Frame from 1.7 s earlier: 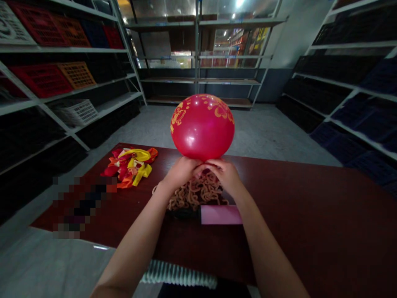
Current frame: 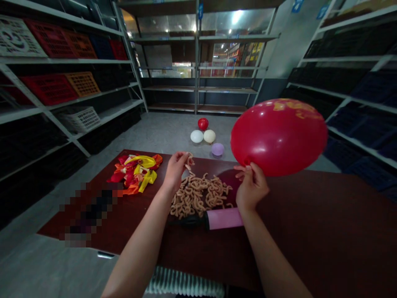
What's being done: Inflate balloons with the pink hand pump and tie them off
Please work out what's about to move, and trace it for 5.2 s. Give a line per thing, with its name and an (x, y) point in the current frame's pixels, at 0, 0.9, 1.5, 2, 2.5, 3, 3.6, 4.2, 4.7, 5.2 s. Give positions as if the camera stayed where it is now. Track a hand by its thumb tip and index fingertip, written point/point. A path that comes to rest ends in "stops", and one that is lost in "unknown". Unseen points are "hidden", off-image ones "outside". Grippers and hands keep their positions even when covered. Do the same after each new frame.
red balloon with gold pattern: (279, 137) (252, 140) (261, 140) (238, 139) (216, 143) (222, 144) (198, 142) (215, 124) (221, 135) (217, 124)
tan curly balloon tie: (189, 161) (209, 164) (204, 163) (213, 161) (222, 165) (224, 165) (224, 150) (224, 133) (205, 139) (209, 141)
left hand: (190, 153)/(188, 156) (202, 166)/(206, 159) (204, 161)/(204, 165) (212, 162)/(212, 162) (223, 173)/(225, 165) (225, 173)/(231, 164) (215, 160)/(221, 156) (218, 137)/(220, 135) (206, 126)/(205, 130) (211, 129)/(212, 133)
right hand: (248, 166)/(245, 162) (240, 165)/(237, 161) (239, 166)/(236, 162) (222, 170)/(216, 167) (218, 171)/(213, 169) (223, 170)/(218, 168) (215, 159)/(207, 149) (232, 131)/(223, 128) (205, 149)/(202, 149) (205, 152)/(204, 152)

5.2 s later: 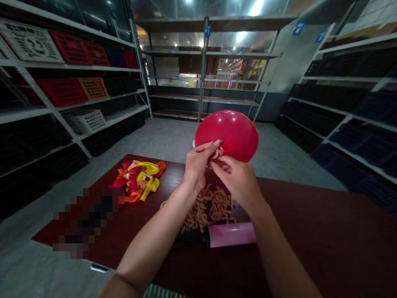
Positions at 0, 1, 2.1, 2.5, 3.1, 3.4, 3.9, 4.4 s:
red balloon with gold pattern: (227, 137) (209, 139) (227, 141) (230, 143) (230, 132) (229, 132) (238, 132) (241, 131)
tan curly balloon tie: (218, 153) hidden (224, 152) (231, 152) (231, 147) (219, 141) (214, 143) (224, 151)
left hand: (221, 141)/(221, 145) (245, 175)/(248, 175) (221, 144)/(217, 149) (226, 147)/(224, 154) (235, 156)/(232, 155) (228, 147)/(221, 150) (226, 146)/(216, 150) (221, 142)/(220, 157)
right hand: (214, 164)/(212, 163) (243, 152)/(248, 162) (229, 164)/(226, 159) (233, 157)/(228, 157) (226, 163)/(225, 163) (227, 156)/(223, 158) (224, 158)/(221, 160) (228, 154)/(225, 159)

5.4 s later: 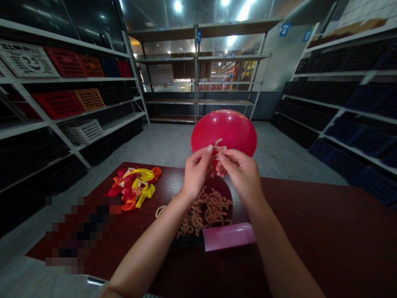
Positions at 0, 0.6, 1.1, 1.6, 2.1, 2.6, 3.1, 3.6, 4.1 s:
red balloon with gold pattern: (224, 135) (216, 139) (209, 136) (212, 132) (206, 140) (211, 136) (218, 140) (217, 125) (231, 129)
tan curly balloon tie: (218, 147) (219, 147) (216, 149) (223, 147) (219, 149) (212, 154) (218, 154) (222, 149) (207, 153)
left hand: (212, 147)/(223, 152) (220, 159)/(221, 152) (214, 154)/(214, 151) (219, 159)/(222, 148) (217, 157)/(215, 155) (210, 155)/(211, 159) (219, 158)/(216, 142) (218, 153)/(226, 148) (200, 139)/(207, 142)
right hand: (218, 155)/(216, 158) (223, 154)/(220, 156) (220, 157)/(215, 156) (225, 155)/(219, 153) (221, 156)/(214, 152) (217, 159)/(210, 155) (218, 157)/(214, 155) (217, 156)/(214, 155) (207, 160)/(204, 163)

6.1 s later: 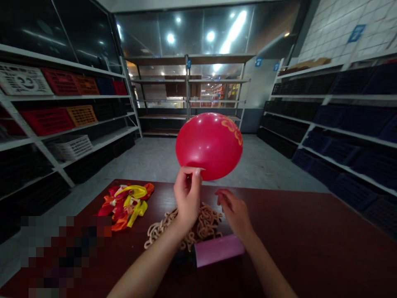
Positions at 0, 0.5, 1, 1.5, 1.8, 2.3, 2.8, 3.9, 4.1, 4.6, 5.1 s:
red balloon with gold pattern: (209, 147) (231, 114) (216, 180) stops
pink hand pump: (212, 251) (212, 251) (212, 251) (212, 251) (217, 259) (212, 251) (217, 235) (224, 212) (225, 210) (221, 218) (214, 238)
yellow balloon: hidden hidden hidden hidden hidden hidden (151, 199) (191, 196) (192, 199) (177, 192) (164, 188)
left hand: (197, 173)/(200, 176) (222, 146)/(210, 131) (185, 168)/(178, 159) (130, 213)/(129, 202) (134, 226)/(132, 216) (137, 217)/(138, 217) (152, 198)/(153, 197) (188, 198)/(192, 193) (196, 203)/(199, 195) (178, 191)/(178, 187) (165, 186)/(167, 182)
right hand: (221, 196)/(215, 196) (231, 203)/(222, 203) (215, 226)/(212, 229) (210, 254)/(203, 236) (209, 258)/(204, 243) (207, 261)/(201, 241) (208, 229)/(207, 227) (222, 200)/(212, 206) (223, 198)/(214, 202) (218, 205)/(208, 210) (206, 223)/(203, 232)

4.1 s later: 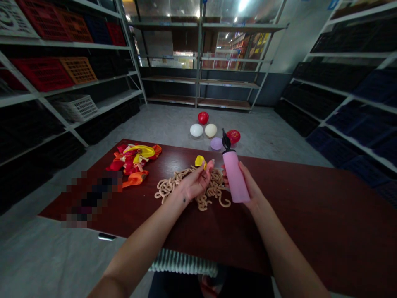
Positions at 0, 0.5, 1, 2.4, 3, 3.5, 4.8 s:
pink hand pump: (234, 173) (230, 180) (220, 196) (224, 193) (222, 193) (218, 196) (208, 179)
yellow balloon: (200, 161) (186, 153) (172, 148) (183, 149) (179, 153) (181, 154) (141, 162)
left hand: (204, 165)/(208, 158) (186, 152)/(187, 148) (173, 146)/(175, 143) (190, 149)/(193, 151) (186, 146)/(193, 146) (183, 143)/(194, 150) (152, 144)/(159, 142)
right hand: (235, 162)/(223, 165) (228, 168)/(217, 172) (214, 182)/(210, 190) (217, 175)/(207, 186) (215, 175)/(206, 192) (211, 181)/(207, 189) (213, 188)/(212, 170)

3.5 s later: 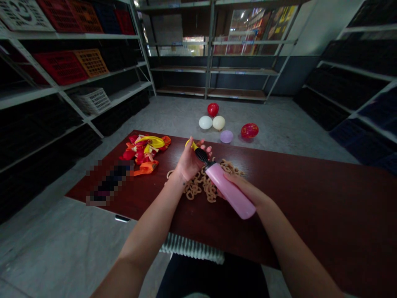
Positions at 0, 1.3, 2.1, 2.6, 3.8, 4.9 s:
pink hand pump: (228, 188) (218, 171) (222, 168) (213, 172) (230, 168) (215, 170)
yellow balloon: (190, 145) (151, 152) (143, 157) (161, 136) (137, 147) (158, 146)
left hand: (193, 134)/(204, 141) (162, 134)/(169, 132) (155, 135)/(155, 149) (183, 139)/(182, 154) (149, 133)/(158, 149) (178, 141)/(180, 155)
right hand: (221, 173)/(216, 181) (222, 180)/(222, 162) (227, 178)/(229, 164) (218, 182)/(220, 168) (234, 174)/(239, 164) (217, 181)/(223, 165)

